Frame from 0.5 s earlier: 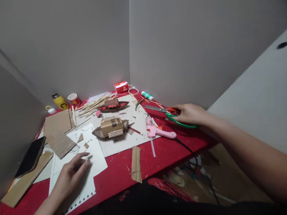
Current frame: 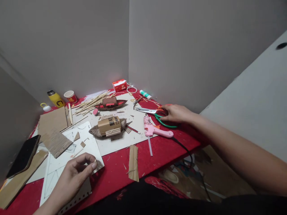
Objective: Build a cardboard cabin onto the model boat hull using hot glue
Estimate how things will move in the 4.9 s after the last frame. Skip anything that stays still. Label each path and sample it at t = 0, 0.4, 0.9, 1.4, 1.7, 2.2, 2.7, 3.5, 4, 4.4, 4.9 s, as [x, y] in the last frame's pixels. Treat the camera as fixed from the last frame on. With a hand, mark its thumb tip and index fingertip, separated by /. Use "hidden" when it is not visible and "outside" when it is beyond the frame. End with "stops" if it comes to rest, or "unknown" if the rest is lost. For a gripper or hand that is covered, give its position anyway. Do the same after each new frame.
cardboard model boat with printed cabin: [109, 127] [109, 127] [109, 127] [109, 127] [109, 127] [109, 127] [109, 127] [112, 125] [112, 126] [113, 125] [116, 123]
pink hot glue gun: [153, 128] [153, 128] [153, 128] [153, 128] [153, 128] [152, 129] [158, 124] stops
short cardboard strip: [133, 162] [133, 162] [133, 162] [135, 159] [87, 156] [79, 151] [71, 146] stops
tiny wooden stick piece: [96, 164] [100, 160] [131, 161] [153, 141] [153, 145] hidden hidden [127, 142] [124, 139] [124, 138] [124, 135]
left hand: [97, 162]/[96, 166] [103, 160]/[101, 162] [130, 166]/[123, 156] [127, 172]/[131, 164] [82, 167]/[80, 166] [82, 153]/[78, 149] [106, 140]/[98, 118] [110, 136]/[106, 115] [109, 136]/[109, 118] [111, 135]/[111, 119] [107, 127]/[109, 116]
right hand: [159, 117]/[158, 111] [154, 117]/[154, 116] [133, 154]/[134, 156] [152, 138]/[154, 139] [153, 141]/[153, 141] [157, 126]/[159, 127] [164, 118]/[164, 119] [128, 141]/[127, 142] [124, 138]/[124, 140] [124, 138]/[123, 139] [125, 137]/[123, 138]

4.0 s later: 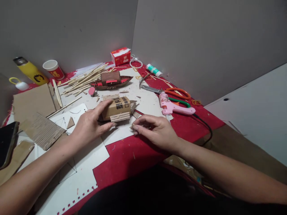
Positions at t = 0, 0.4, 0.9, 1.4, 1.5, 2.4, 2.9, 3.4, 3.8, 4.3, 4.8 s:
cardboard model boat with printed cabin: [115, 110] [117, 110] [121, 109] [121, 114] [120, 114] [125, 113] [125, 114] [124, 115] [122, 114] stops
pink hot glue gun: [171, 106] [171, 106] [171, 106] [171, 106] [171, 106] [171, 106] [179, 103] [162, 145] [145, 138] [148, 136] [145, 138]
tiny wooden stick piece: [132, 127] [132, 126] [132, 122] [128, 118] [128, 117] [138, 139] stops
left hand: [113, 123]/[112, 100] [116, 122]/[115, 101] [110, 113]/[110, 98] [126, 118]/[126, 104] [125, 123]/[128, 105] [127, 129]/[118, 101] [127, 124]/[120, 103] [127, 129]/[120, 103] [127, 126]/[120, 105] stops
right hand: [133, 126]/[134, 128] [133, 126]/[132, 127] [136, 125]/[133, 126] [130, 122]/[127, 119] [130, 123]/[126, 123] [179, 117]/[174, 102] [181, 111]/[184, 97] [152, 148]/[156, 140] [141, 144]/[146, 138] [146, 141]/[151, 139] [143, 142]/[147, 140]

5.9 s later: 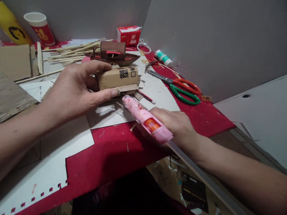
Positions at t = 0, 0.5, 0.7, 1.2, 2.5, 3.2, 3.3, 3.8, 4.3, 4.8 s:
pink hot glue gun: [147, 119] [197, 106] [189, 94] [190, 100] stops
tiny wooden stick piece: [133, 127] [133, 127] [133, 127] [133, 127] [123, 95] [123, 96] [124, 95] [123, 95] [124, 96] hidden
left hand: [122, 96]/[116, 72] [121, 96]/[116, 71] [123, 96]/[115, 67] [121, 97]/[115, 68] [118, 93]/[117, 76] [119, 95]/[117, 76] [119, 95]/[117, 75] [109, 98]/[116, 67] [115, 98]/[118, 72] [116, 102]/[120, 66]
right hand: [143, 125]/[150, 128] [187, 111]/[194, 112] [186, 104]/[192, 96] [151, 128]/[147, 132] [127, 99]/[122, 99] [126, 99]/[121, 100] [127, 99]/[122, 99] stops

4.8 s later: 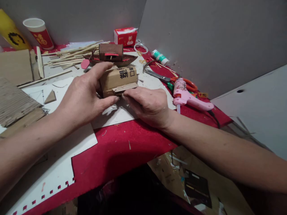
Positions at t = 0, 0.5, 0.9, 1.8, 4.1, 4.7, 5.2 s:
pink hot glue gun: [187, 97] [187, 97] [187, 97] [187, 97] [154, 124] [150, 121] [144, 120]
left hand: [117, 102]/[119, 69] [121, 99]/[116, 64] [116, 94]/[114, 66] unknown
right hand: [126, 98]/[123, 98] [126, 96]/[123, 97] [125, 95]/[122, 96] [126, 95]/[122, 97] [154, 131]/[152, 121] [151, 127]/[151, 121] [146, 123]/[145, 119]

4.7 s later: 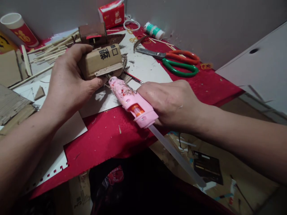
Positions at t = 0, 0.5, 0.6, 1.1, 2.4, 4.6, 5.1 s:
cardboard model boat with printed cabin: [102, 62] [102, 62] [101, 62] [102, 62] [101, 63] [88, 68] [88, 68]
pink hot glue gun: [132, 102] [130, 103] [132, 102] [137, 103] hidden [193, 87] [193, 87]
left hand: [99, 85]/[98, 51] [96, 85]/[98, 52] [97, 85]/[98, 52] [101, 84]/[98, 51] [110, 82]/[97, 53] unknown
right hand: [136, 108]/[139, 103] [133, 106]/[134, 102] [134, 106]/[137, 102] [137, 110]/[143, 105] [111, 73]/[114, 69] [182, 189]/[179, 200] [117, 36]/[124, 43]

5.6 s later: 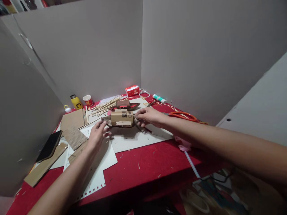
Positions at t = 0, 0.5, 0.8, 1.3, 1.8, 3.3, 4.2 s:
cardboard model boat with printed cabin: [122, 119] [104, 124] [98, 133] [102, 136] [95, 125] [109, 115] [128, 133]
left hand: [108, 121]/[107, 121] [83, 116]/[98, 110] [85, 122]/[98, 118] [89, 121]/[99, 119] [79, 116]/[88, 109] [92, 117]/[98, 117] [123, 137]/[126, 132]
right hand: [135, 119]/[135, 117] [121, 137]/[126, 130] [118, 155]/[122, 149] [131, 127]/[134, 131] [122, 151]/[120, 143] [128, 118]/[124, 120] [142, 125]/[142, 125]

